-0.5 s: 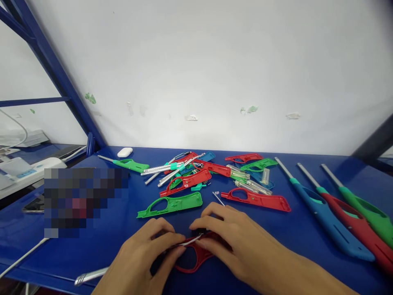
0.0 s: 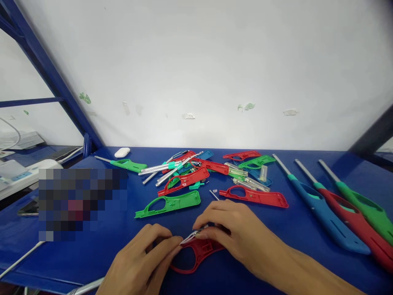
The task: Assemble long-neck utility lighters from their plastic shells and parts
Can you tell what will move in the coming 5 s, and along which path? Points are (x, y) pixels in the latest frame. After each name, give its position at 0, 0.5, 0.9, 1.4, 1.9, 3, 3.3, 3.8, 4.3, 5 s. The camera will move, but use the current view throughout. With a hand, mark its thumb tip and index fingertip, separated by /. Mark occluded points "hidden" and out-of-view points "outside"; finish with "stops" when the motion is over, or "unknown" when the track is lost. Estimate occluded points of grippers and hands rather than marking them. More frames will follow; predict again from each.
red lighter shell half with metal neck and wires: (200, 249) (200, 249) (199, 252) (197, 254) (198, 254) (202, 254) (196, 255) (194, 253) (195, 254) (194, 242)
left hand: (175, 245)/(186, 240) (173, 249)/(185, 240) (174, 250)/(184, 241) (173, 246)/(184, 240) (170, 247)/(183, 241) (177, 247)/(184, 224) (179, 192)/(188, 193) (191, 164)/(198, 166) (305, 96)/(286, 87) (193, 187)/(191, 178)
right hand: (198, 231)/(192, 234) (198, 232)/(195, 240) (195, 240)/(196, 244) (197, 252)/(203, 252) (195, 247)/(201, 248) (195, 241)/(197, 250) (189, 268)/(199, 258) (190, 277)/(197, 256) (193, 274)/(198, 256) (197, 259)/(195, 247)

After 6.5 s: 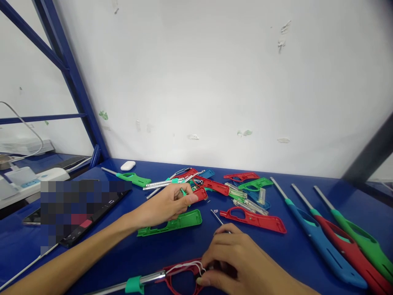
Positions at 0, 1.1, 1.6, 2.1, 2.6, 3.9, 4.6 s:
red lighter shell half with metal neck and wires: (196, 275) (197, 276) (200, 277) (200, 277) (199, 281) (204, 286) (202, 278)
teal plastic trigger: (184, 193) (191, 231) (182, 275) (186, 274) (190, 273) (193, 286) (193, 273)
left hand: (200, 201)/(197, 204) (200, 237)/(191, 227) (177, 264)/(182, 266) unknown
right hand: (194, 288)/(197, 280) (196, 288)/(195, 282) (200, 284)/(195, 280) (201, 284)/(196, 279) (199, 282)/(197, 279) outside/(209, 284) outside/(199, 280)

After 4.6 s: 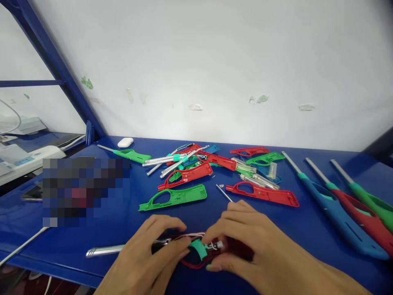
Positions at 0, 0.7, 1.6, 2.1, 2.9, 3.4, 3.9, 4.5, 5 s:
left hand: (174, 241)/(194, 242) (174, 250)/(189, 244) (180, 238)/(195, 244) (180, 239)/(192, 245) (179, 238)/(194, 247) (177, 245)/(190, 239) (176, 246)/(199, 247) (181, 245)/(198, 247) (186, 250)/(203, 245)
right hand: (207, 266)/(204, 251) (205, 257)/(201, 253) (206, 255)/(203, 250) (206, 254)/(203, 249) (206, 256)/(203, 251) (218, 257)/(201, 239) (216, 251)/(217, 257) (216, 244)/(219, 251) (214, 247)/(219, 250)

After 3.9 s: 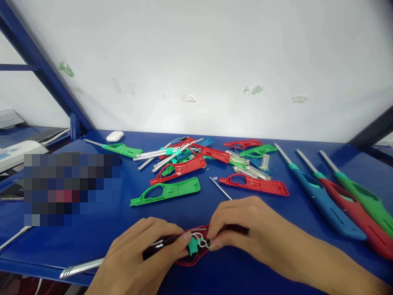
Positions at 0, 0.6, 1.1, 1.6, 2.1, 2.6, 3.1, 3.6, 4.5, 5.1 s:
left hand: (168, 240)/(192, 239) (173, 238)/(190, 239) (179, 243)/(195, 237) (175, 242)/(196, 237) (173, 239)/(196, 236) (186, 240)/(190, 247) (180, 242)/(195, 239) (174, 251)/(194, 237) (165, 239)/(182, 238) (162, 242)/(181, 236)
right hand: (208, 242)/(209, 248) (208, 235)/(211, 241) (206, 238)/(211, 241) (207, 236)/(206, 240) (208, 241)/(207, 243) (209, 237)/(209, 249) (208, 238)/(207, 248) (201, 247)/(189, 239) (201, 249)/(188, 245) (199, 248)/(188, 245)

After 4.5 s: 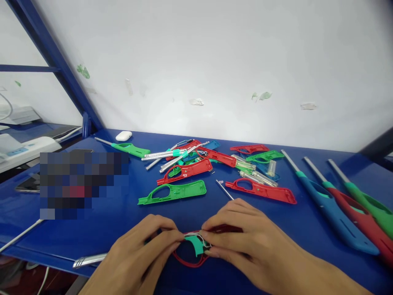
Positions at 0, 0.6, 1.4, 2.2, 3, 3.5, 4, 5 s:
clear lighter fuel tank: (246, 165) (246, 165) (246, 165) (246, 165) (245, 164) (242, 165) (234, 173) (227, 194)
small white valve lever: (221, 182) (221, 182) (221, 182) (221, 182) (221, 182) (221, 182) (220, 181) (204, 207)
left hand: (174, 238)/(189, 238) (169, 242)/(188, 237) (154, 248)/(184, 238) (173, 238)/(177, 223) (145, 198)/(152, 190) (145, 201)/(153, 197) (143, 202)/(153, 198) (201, 208)/(209, 204)
right hand: (208, 251)/(195, 246) (206, 249)/(195, 246) (208, 246)/(194, 245) (224, 206)/(215, 210) (246, 169)/(251, 171) (243, 171)/(244, 172) (222, 180)/(222, 180) (199, 208)/(208, 210)

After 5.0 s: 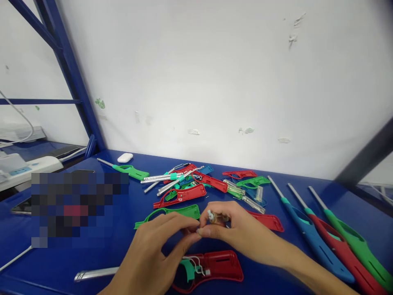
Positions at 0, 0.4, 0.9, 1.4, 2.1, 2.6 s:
clear lighter fuel tank: (219, 218) (223, 215) (211, 213) (207, 222) (207, 225) (204, 230)
small white valve lever: (199, 230) (203, 227) (196, 216) (198, 221) (199, 224) (198, 229)
left hand: (196, 231)/(203, 228) (196, 224)/(205, 230) (190, 214)/(193, 218) (193, 217)/(196, 227) (193, 216)/(195, 231) (189, 221)/(193, 238)
right hand: (195, 232)/(202, 235) (202, 236)/(203, 234) (207, 211)/(190, 215) (202, 225)/(184, 222) (203, 228)/(183, 221) (205, 227)/(189, 234)

